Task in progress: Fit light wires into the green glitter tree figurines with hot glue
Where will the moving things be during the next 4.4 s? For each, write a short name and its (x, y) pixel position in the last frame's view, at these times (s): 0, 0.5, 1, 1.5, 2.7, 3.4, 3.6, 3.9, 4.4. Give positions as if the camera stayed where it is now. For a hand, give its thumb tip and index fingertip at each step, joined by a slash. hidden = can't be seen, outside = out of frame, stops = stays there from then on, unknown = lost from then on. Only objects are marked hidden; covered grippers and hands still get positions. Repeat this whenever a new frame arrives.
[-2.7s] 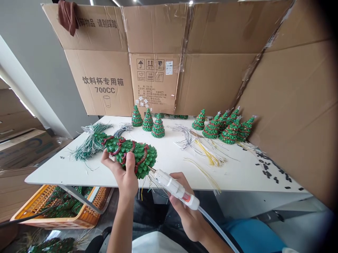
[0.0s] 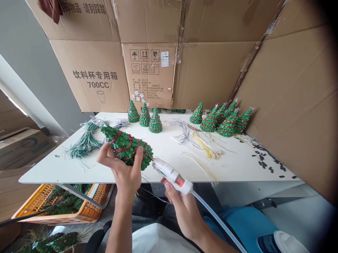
large green glitter tree figurine with red garland and wires: (129, 147) (131, 148) (131, 147) (133, 150) hidden (163, 163) (159, 161) stops
white hot glue gun: (172, 176) (174, 176) (174, 173) (183, 161) (168, 162) (184, 159) (184, 159) (184, 159) hidden
left hand: (142, 147)/(115, 145) (140, 144)/(114, 144) (141, 144)/(116, 143) (124, 140)/(123, 141) unknown
right hand: (169, 180)/(162, 184) (168, 180)/(168, 190) (169, 178)/(164, 184) (177, 166)/(174, 171) (177, 164)/(176, 157) (194, 163)/(191, 171) (215, 161)/(208, 172) (223, 172)/(215, 183) (197, 181)/(195, 171)

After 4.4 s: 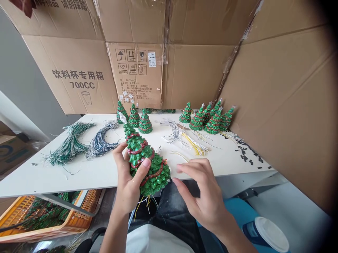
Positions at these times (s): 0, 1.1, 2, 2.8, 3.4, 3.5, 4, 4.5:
right hand: (179, 180)/(175, 170) (181, 182)/(181, 154) (176, 197)/(173, 203) (181, 190)/(173, 165) (177, 188)/(169, 165) (174, 184)/(167, 167) (179, 190)/(176, 162) (167, 186)/(176, 163)

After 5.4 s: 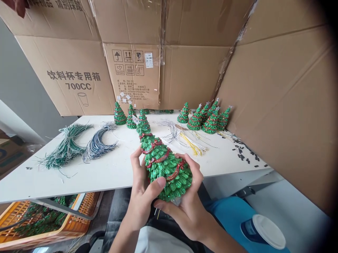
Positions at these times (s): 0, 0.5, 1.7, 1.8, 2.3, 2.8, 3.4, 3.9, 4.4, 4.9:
large green glitter tree figurine with red garland and wires: (163, 163) (164, 163) (164, 161) (164, 161) (163, 160) (162, 160) (162, 161) (162, 161) (162, 161) (171, 160)
left hand: (163, 172)/(145, 147) (166, 174)/(146, 146) (170, 172)/(150, 144) (171, 171)/(150, 144) (171, 171)/(150, 143) (171, 172)/(149, 142) (171, 171)/(148, 143) (170, 175)/(147, 142) (171, 174)/(148, 142) (153, 161)/(148, 147)
right hand: (156, 200)/(188, 156) (156, 195)/(188, 155) (159, 190)/(188, 155) (159, 190)/(188, 155) (158, 190)/(186, 155) (157, 191)/(185, 155) (157, 191)/(183, 155) (156, 191)/(183, 155) (156, 191)/(182, 155) (168, 185)/(192, 150)

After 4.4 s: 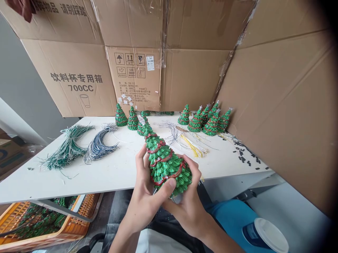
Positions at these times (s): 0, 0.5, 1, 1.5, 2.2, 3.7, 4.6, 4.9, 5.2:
large green glitter tree figurine with red garland and wires: (164, 162) (172, 162) (172, 162) (171, 161) (171, 159) (173, 160) (164, 162) (166, 159) (170, 157)
left hand: (173, 176)/(150, 144) (155, 163)/(150, 149) (151, 169)/(162, 167) (150, 166)/(157, 167) (140, 171)/(140, 174) (171, 177)/(159, 153) (153, 169)/(161, 170) (146, 165)/(149, 170) (132, 170)/(136, 176)
right hand: (158, 193)/(184, 157) (170, 187)/(194, 153) (168, 188)/(192, 152) (168, 185)/(189, 151) (167, 180)/(191, 150) (167, 179)/(193, 154) (168, 179)/(173, 157) (168, 176)/(175, 154) (169, 172)/(180, 150)

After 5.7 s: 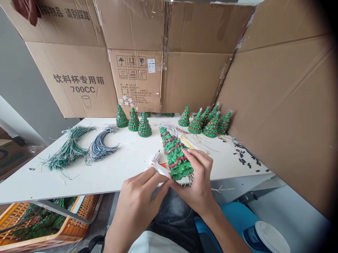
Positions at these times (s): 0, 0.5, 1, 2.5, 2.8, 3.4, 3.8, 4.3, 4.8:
large green glitter tree figurine with red garland and wires: (174, 154) (173, 154) (173, 154) (146, 161) (146, 161) (146, 162) stops
left hand: (169, 181)/(171, 180) (148, 177)/(154, 192) (167, 180)/(169, 178) (137, 153)/(145, 151) (136, 154)/(143, 151) (138, 155)/(145, 152) stops
right hand: (171, 170)/(185, 149) (171, 171)/(185, 156) (173, 170)/(180, 170) (204, 156)/(197, 158) (195, 158)/(195, 158) (193, 156)/(210, 152) (209, 148)/(208, 149) (222, 149)/(224, 167) (209, 154)/(213, 155)

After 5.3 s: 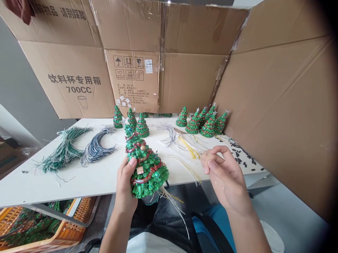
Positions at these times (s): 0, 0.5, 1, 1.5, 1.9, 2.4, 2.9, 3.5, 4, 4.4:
large green glitter tree figurine with red garland and wires: (143, 164) (143, 164) (141, 164) (141, 163) (142, 163) (142, 163) (141, 163) (140, 162) (139, 161) (138, 159)
left hand: (134, 156)/(141, 151) (133, 156)/(141, 151) (130, 156)/(139, 154) (131, 155)/(137, 152) (132, 155)/(138, 153) (132, 155)/(139, 154) (131, 155)/(138, 153) (129, 155)/(136, 150) (128, 154)/(137, 151) (126, 150)/(133, 146)
right hand: (210, 159)/(212, 154) (216, 163)/(216, 154) (211, 163)/(211, 151) (212, 161)/(208, 154) (206, 155)/(205, 153) (198, 162)/(206, 163) (205, 164)/(205, 156) (199, 160)/(205, 156) (208, 152)/(214, 154) (206, 150)/(204, 152)

